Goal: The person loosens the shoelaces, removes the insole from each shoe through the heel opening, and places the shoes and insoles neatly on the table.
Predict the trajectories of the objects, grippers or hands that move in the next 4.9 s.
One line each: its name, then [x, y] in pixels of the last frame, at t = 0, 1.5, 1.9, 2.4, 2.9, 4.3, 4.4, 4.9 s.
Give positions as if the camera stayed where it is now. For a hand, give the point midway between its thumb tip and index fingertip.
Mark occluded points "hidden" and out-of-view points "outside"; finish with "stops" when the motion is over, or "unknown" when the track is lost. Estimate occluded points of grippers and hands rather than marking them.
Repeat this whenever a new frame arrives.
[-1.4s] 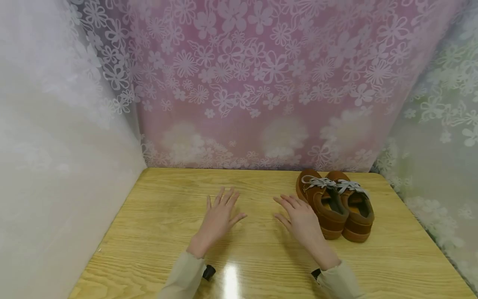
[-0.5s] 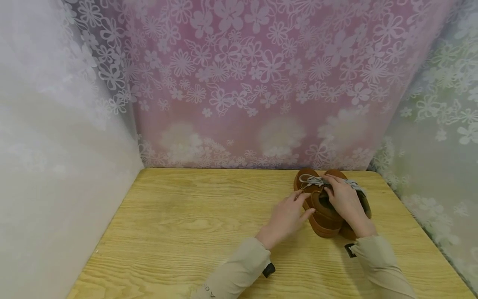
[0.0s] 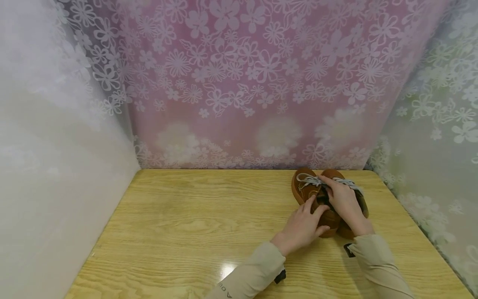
brown suede shoe: [317, 202] [300, 208] [298, 211] [301, 208] [295, 212] [283, 221] [280, 223] [267, 226]
gray shoelace: [310, 180] [303, 188] [301, 190] [303, 192] [302, 201] [292, 215] [289, 217] [277, 221]
orange insole: hidden [300, 214] [296, 216] [296, 217] [285, 218] [267, 221] [262, 223] [251, 224]
left hand: [334, 216] [302, 218] [297, 215] [301, 210] [291, 213] [276, 217] [273, 217] [262, 217]
right hand: [328, 181] [314, 192] [311, 194] [313, 189] [314, 198] [301, 215] [298, 216] [286, 220]

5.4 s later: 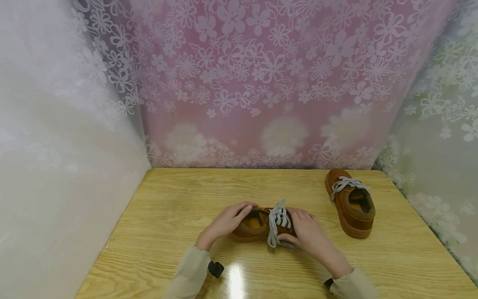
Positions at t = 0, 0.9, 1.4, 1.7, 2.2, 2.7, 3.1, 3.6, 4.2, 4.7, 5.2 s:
brown suede shoe: [265, 224] [255, 226] stops
gray shoelace: [276, 220] [264, 223] [262, 223] [262, 223] [263, 221] [257, 219] [257, 217] [253, 215] [256, 217] [253, 215] [250, 216]
orange insole: [253, 223] [241, 224] stops
left hand: [260, 206] [248, 206] [247, 206] [247, 206] [264, 218] [258, 211] [256, 210] [244, 199] [258, 211] [242, 191] [239, 190]
right hand: [286, 220] [272, 218] [270, 218] stops

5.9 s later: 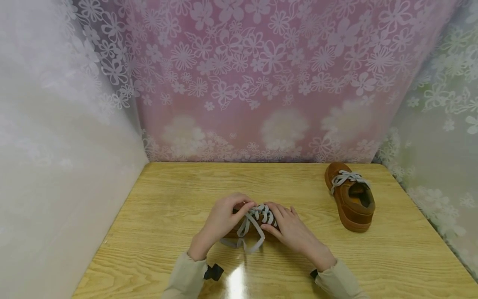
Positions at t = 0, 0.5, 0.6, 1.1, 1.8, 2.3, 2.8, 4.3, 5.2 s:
left hand: [260, 205] [252, 210] [252, 212] [254, 214] [246, 175] [256, 191] [261, 213] [257, 215] [261, 213]

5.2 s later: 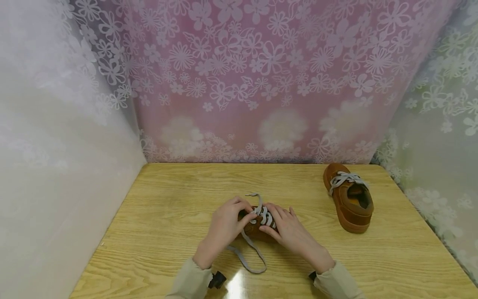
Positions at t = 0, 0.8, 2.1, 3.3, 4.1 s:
left hand: [259, 214] [254, 207] [256, 202] [270, 220] [252, 207]

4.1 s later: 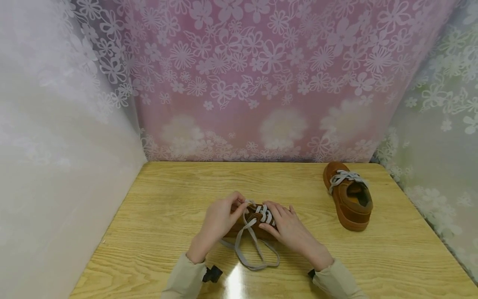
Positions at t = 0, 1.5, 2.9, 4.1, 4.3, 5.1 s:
left hand: [253, 205] [259, 190] [261, 194] [263, 178] [263, 187] [261, 204]

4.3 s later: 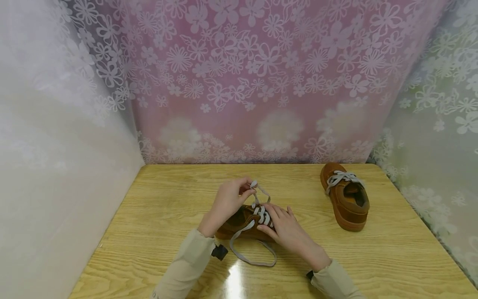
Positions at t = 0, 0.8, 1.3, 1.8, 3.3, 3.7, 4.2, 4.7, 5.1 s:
left hand: [260, 188] [258, 205] [248, 199] [249, 204] [249, 212] [244, 215] [247, 216] [245, 216] [249, 209]

